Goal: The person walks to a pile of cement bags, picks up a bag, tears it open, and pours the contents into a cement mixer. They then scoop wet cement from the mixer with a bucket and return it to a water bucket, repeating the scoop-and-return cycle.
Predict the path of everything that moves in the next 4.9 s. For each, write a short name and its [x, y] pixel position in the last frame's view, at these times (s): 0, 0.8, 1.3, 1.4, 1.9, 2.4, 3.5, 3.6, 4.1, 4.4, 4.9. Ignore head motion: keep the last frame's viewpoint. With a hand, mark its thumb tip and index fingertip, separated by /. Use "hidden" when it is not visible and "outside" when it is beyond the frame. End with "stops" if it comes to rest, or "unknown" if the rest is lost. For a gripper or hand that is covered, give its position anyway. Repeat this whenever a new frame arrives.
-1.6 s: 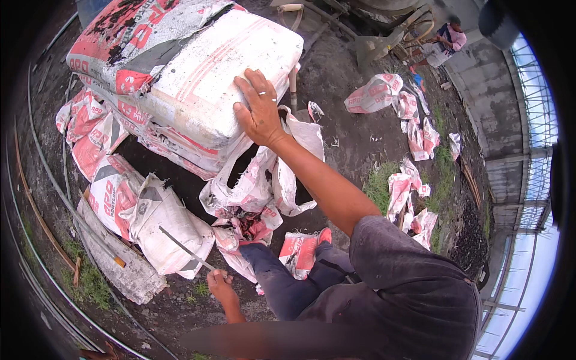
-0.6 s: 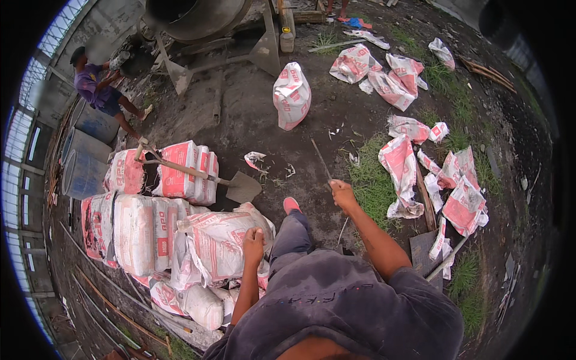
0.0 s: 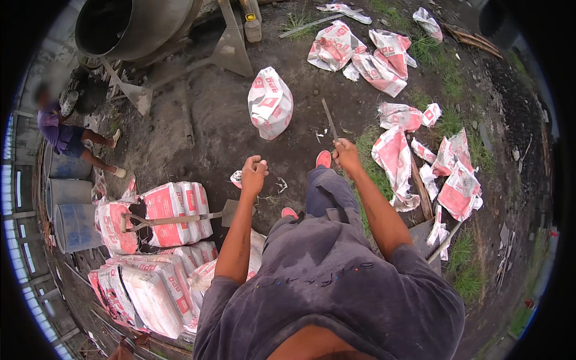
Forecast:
thin metal blade: [329, 121] [291, 80] [273, 76] [270, 76] [279, 94] [273, 78] [279, 113] [280, 116] [278, 106] [281, 125] [278, 111]
left hand: [264, 162]/[261, 159] [272, 87]/[262, 83] [273, 86]/[265, 84] [272, 85]/[266, 83] [268, 85]/[266, 87] [276, 92]/[273, 94] [267, 96]/[265, 98] [265, 95]/[263, 97] [270, 105]/[268, 107] [264, 103]/[263, 105] [268, 112]/[266, 111]
right hand: [338, 144]/[334, 145] [306, 88]/[305, 92] [284, 82]/[283, 84] [282, 81]/[282, 82] [287, 96]/[288, 97] [285, 87]/[286, 89] [286, 121]/[286, 123] [287, 127]/[287, 130] [280, 111]/[281, 113] [288, 142]/[287, 143] [282, 115]/[282, 117]

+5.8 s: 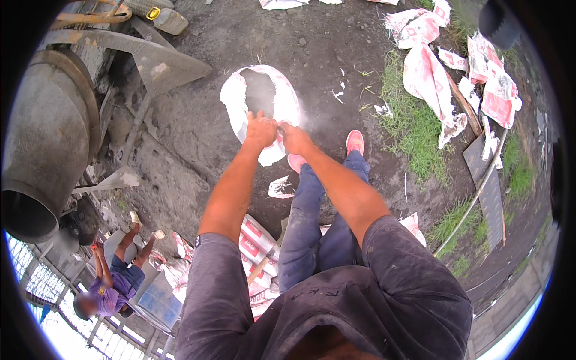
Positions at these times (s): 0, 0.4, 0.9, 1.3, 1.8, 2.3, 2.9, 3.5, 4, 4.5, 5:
thin metal blade: [280, 131] [286, 148] [284, 171] [265, 158] [283, 131] [263, 96] [235, 116] [249, 128] [243, 139] [269, 154] [276, 155]
white and red cement bag: [261, 106] [258, 110] [255, 115] [251, 116] [256, 114] [257, 113] [251, 114] [255, 107] [253, 113] [258, 116] [260, 110]
torn strip of cement bag: hidden hidden hidden hidden hidden hidden hidden [198, 120] [188, 144] [193, 169] [208, 180]
left hand: [272, 128]/[270, 129] [247, 145]/[245, 143] [243, 150]/[245, 150] [228, 158]/[233, 158] [233, 132]/[219, 113] [226, 100]/[222, 95] [201, 99]/[203, 107] [175, 114]/[179, 121] [165, 149]/[172, 152] [165, 182]/[171, 180] [166, 200]/[171, 197]
right hand: [285, 131]/[282, 125] [299, 169]/[299, 165] [292, 183]/[294, 181] [270, 166]/[272, 163] [297, 159]/[298, 158] [271, 106]/[269, 100] [247, 126]/[250, 125] [274, 141]/[276, 139] [270, 142]/[271, 139] [283, 153]/[282, 150] [285, 157]/[282, 152]

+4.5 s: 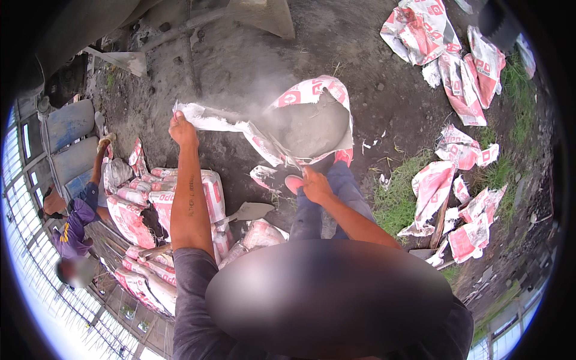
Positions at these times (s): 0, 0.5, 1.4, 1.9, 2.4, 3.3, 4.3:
thin metal blade: [291, 160] [295, 164] [265, 145] [381, 180] [362, 152] hidden hidden
white and red cement bag: [308, 123] [315, 121] [318, 116] stops
torn strip of cement bag: [216, 119] [222, 140] [216, 166] [179, 236] [309, 302] [376, 313] hidden
left hand: [180, 111]/[186, 112] [168, 128]/[174, 126] [168, 178]/[172, 173] [181, 266]/[184, 261] [314, 312]/[316, 306] [352, 298]/[352, 294] [300, 320]/[302, 317]
right hand: [303, 170]/[303, 166] [301, 173]/[301, 166] [288, 162]/[290, 155] [399, 199]/[401, 194] [383, 161]/[386, 164] [279, 318]/[275, 314] [267, 273]/[269, 270]

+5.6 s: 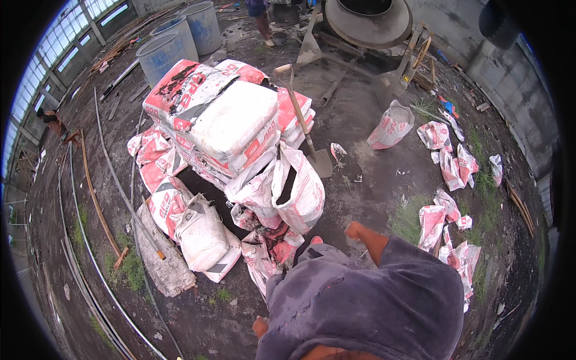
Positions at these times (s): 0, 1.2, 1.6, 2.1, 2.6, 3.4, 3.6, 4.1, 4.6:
left hand: [262, 314]/[260, 316] [235, 304]/[238, 305] [223, 284]/[226, 284] [233, 294]/[235, 295] [223, 311]/[227, 311] [187, 339]/[191, 338] [177, 345]/[180, 344] [166, 342]/[170, 342] [94, 288]/[97, 288]
right hand: [349, 234]/[351, 234] [338, 258]/[337, 260] [336, 258]/[336, 259] [351, 268]/[353, 269] [309, 242]/[310, 243] [210, 253]/[213, 250] [184, 259]/[185, 257] [173, 261]/[176, 257] [134, 250]/[138, 249]

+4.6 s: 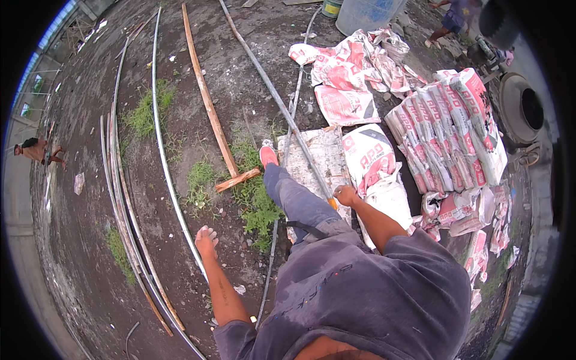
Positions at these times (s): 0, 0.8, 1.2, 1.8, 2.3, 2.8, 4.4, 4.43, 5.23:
left hand: [204, 229]/[207, 227] [198, 133]/[200, 138] [210, 61]/[210, 65] [284, 26]/[283, 29] [338, 25]/[336, 28] [390, 27]/[389, 30] [411, 12]/[409, 14] [411, 12]/[409, 14] [425, 19]/[423, 21]
right hand: [335, 195]/[336, 194] [286, 80]/[289, 82] [327, 87]/[326, 93] [355, 82]/[355, 86] [393, 74]/[393, 74] [431, 72]/[429, 74] [446, 40]/[446, 42] [445, 41]/[446, 43] [448, 62]/[448, 61]

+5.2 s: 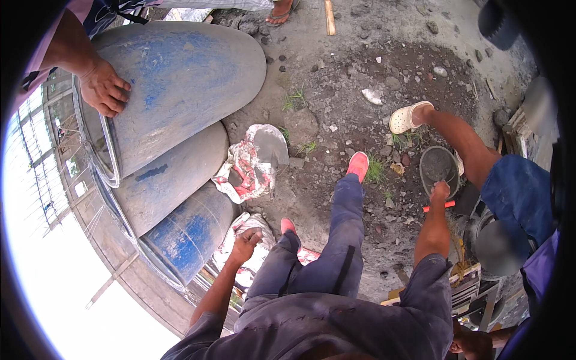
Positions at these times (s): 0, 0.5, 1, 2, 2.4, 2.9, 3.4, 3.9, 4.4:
small grey bucket with wire handle: [439, 171] [363, 187] [120, 249] [169, 153] [184, 159] [180, 163] [160, 180] [99, 195] [136, 295]
left hand: [260, 234]/[261, 232] [238, 236]/[240, 230] [158, 258]/[156, 255] [171, 254]/[175, 253] [168, 255]/[176, 255] [167, 253]/[174, 254] [166, 249]/[174, 251] [171, 269]/[174, 267] [278, 307]/[286, 305]
right hand: [440, 179]/[439, 180] [387, 186]/[384, 186] [91, 278]/[88, 271] [179, 176]/[181, 174] [193, 186]/[196, 185] [185, 181]/[186, 178] [150, 176]/[153, 173] [69, 213]/[71, 209] [105, 316]/[109, 315]

